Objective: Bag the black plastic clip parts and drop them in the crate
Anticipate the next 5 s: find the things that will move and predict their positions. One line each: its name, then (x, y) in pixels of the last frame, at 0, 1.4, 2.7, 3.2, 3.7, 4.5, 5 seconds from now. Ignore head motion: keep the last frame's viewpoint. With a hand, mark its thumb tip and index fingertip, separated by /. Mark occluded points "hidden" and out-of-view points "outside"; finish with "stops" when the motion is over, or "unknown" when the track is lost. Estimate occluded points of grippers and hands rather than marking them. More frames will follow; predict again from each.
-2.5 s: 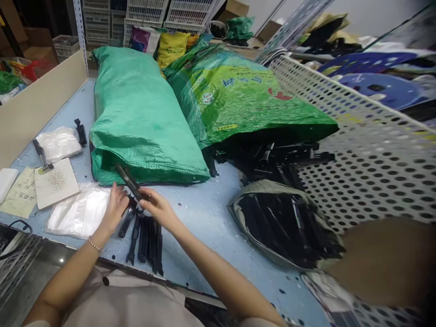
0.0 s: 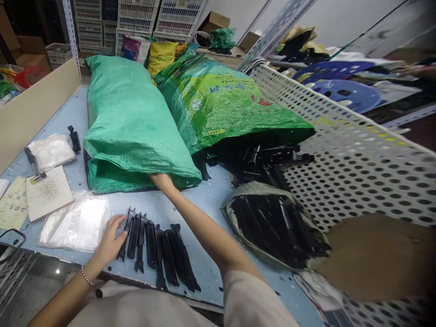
bundle of black plastic clips: hidden (124, 254) (110, 259) (122, 233) (131, 233) (96, 212) (90, 244)
left hand: (124, 230)/(126, 217) (129, 269)/(122, 232) (122, 261)/(115, 232) (122, 217)/(122, 213) (107, 229)/(103, 220) (76, 225)/(67, 223) (70, 224)/(76, 210)
right hand: (147, 175)/(148, 172) (135, 256)/(140, 264) (113, 303)/(121, 295) (158, 241)/(155, 226) (131, 256)/(128, 237) (98, 219)/(97, 219) (101, 248)/(96, 254)

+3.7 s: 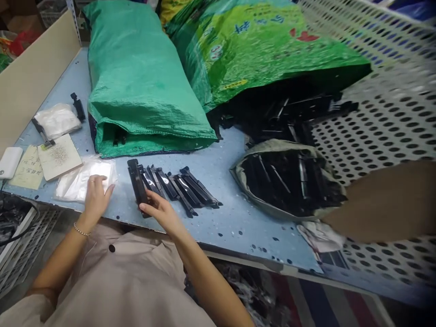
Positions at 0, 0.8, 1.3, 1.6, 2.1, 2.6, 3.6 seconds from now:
bundle of black plastic clips: (138, 186) (105, 171) (102, 196) (120, 182) hidden hidden hidden
bundle of black plastic clips: (151, 182) (151, 182) (151, 182) (151, 182) (151, 182) (151, 182) (120, 190)
clear plastic bag: hidden (87, 182) (90, 181) (116, 175) hidden hidden hidden
clear plastic bag: hidden hidden hidden hidden hidden (90, 179) (110, 184)
left hand: (116, 184)/(112, 178) (88, 182)/(80, 182) (82, 181)/(86, 170) (104, 204)/(113, 192) (120, 197)/(121, 189) (102, 182)/(102, 185) (107, 206)/(117, 196)
right hand: (138, 203)/(136, 191) (107, 177)/(107, 178) (111, 198)/(107, 204) (127, 193)/(124, 191) unknown

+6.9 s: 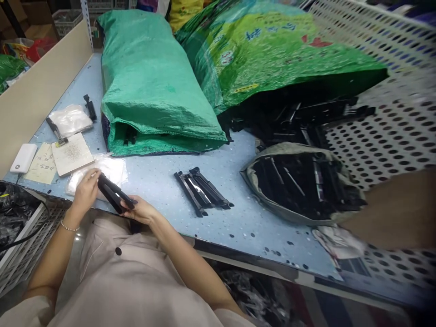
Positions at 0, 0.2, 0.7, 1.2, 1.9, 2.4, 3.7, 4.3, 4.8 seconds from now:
bundle of black plastic clips: (115, 193) (129, 182) (280, 295) hidden hidden hidden hidden hidden hidden
bundle of black plastic clips: (191, 192) (191, 192) (191, 192) (191, 192) (127, 173) (129, 175) hidden hidden hidden
bundle of black plastic clips: (211, 188) (211, 188) (211, 188) (211, 188) (211, 188) (211, 188) (211, 188) (186, 181) (133, 186)
clear plastic bag: (104, 177) (125, 179) (269, 281) hidden hidden hidden hidden hidden hidden
clear plastic bag: hidden hidden hidden (103, 174) (99, 176) (104, 178) (263, 311) hidden hidden
left hand: (99, 184)/(106, 172) (123, 213)/(135, 201) (169, 233)/(189, 230) (112, 181)/(109, 183) (110, 181)/(102, 179) (98, 184)/(107, 181) (118, 180)/(117, 182) (113, 180)/(109, 179) (106, 181)/(114, 177)
right hand: (120, 202)/(121, 200) (130, 200)/(133, 190) (255, 291)/(257, 283) unknown

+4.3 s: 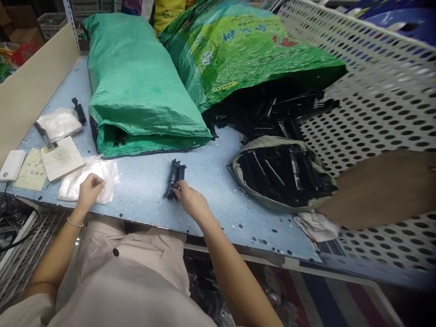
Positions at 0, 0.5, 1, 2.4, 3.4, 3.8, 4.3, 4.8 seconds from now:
bundle of black plastic clips: (174, 179) (123, 187) (122, 184) hidden hidden hidden hidden hidden
clear plastic bag: (94, 179) (95, 181) (104, 178) hidden hidden hidden hidden hidden
black plastic clip pair: hidden hidden hidden hidden (160, 170) (144, 172) (164, 194) (164, 194)
black plastic clip parts: hidden hidden hidden hidden hidden hidden (146, 139) (144, 175)
left hand: (104, 183)/(100, 182) (98, 184)/(105, 180) (99, 196)/(107, 185) (127, 135)/(119, 131) (147, 188)/(136, 165) (136, 174)/(130, 163) (141, 174)/(140, 171) (148, 177)/(136, 155)
right hand: (173, 188)/(175, 186) (122, 196)/(123, 199) (123, 194)/(123, 197) unknown

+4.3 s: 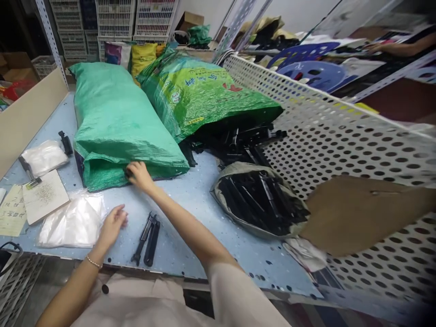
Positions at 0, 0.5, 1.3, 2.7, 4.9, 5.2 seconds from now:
black plastic clip parts: (129, 172) (128, 213) (124, 220) (140, 233) stops
wide black plastic clip part: hidden hidden hidden hidden (196, 162) (135, 200)
left hand: (126, 209)/(126, 204) (132, 214)/(120, 190) (129, 218)/(123, 196) (127, 218)/(127, 207) (116, 214)/(113, 201) (139, 203)/(137, 188)
right hand: (129, 178)/(125, 172) (132, 201)/(133, 188) (137, 203)/(131, 199) unknown

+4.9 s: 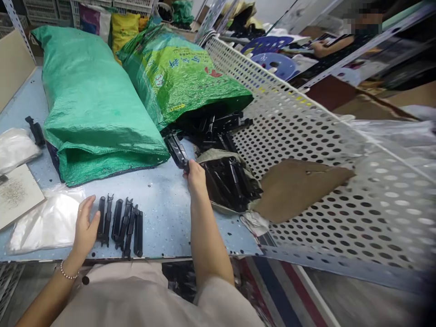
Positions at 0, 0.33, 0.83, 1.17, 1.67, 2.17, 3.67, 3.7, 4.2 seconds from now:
wide black plastic clip part: (176, 151) (117, 197) (103, 212) (102, 210) (104, 216) (132, 251) (103, 217) (103, 217) hidden
wide black plastic clip part: hidden hidden hidden hidden hidden hidden (174, 141) (176, 140) (111, 202)
left hand: (98, 210)/(95, 197) (121, 200)/(119, 183) (106, 205)/(111, 196) (103, 201)/(108, 196) (106, 196)/(116, 200) (122, 250)/(124, 224) (94, 212)/(88, 199) (92, 212)/(87, 199) (115, 191)/(114, 178)
right hand: (191, 153)/(181, 165) (139, 202)/(130, 209) (115, 206)/(113, 199) (107, 240)/(108, 227) (105, 245)/(111, 229) (114, 211)/(115, 217) (172, 141)/(170, 147) (175, 142)/(170, 149) (136, 195)/(127, 193)

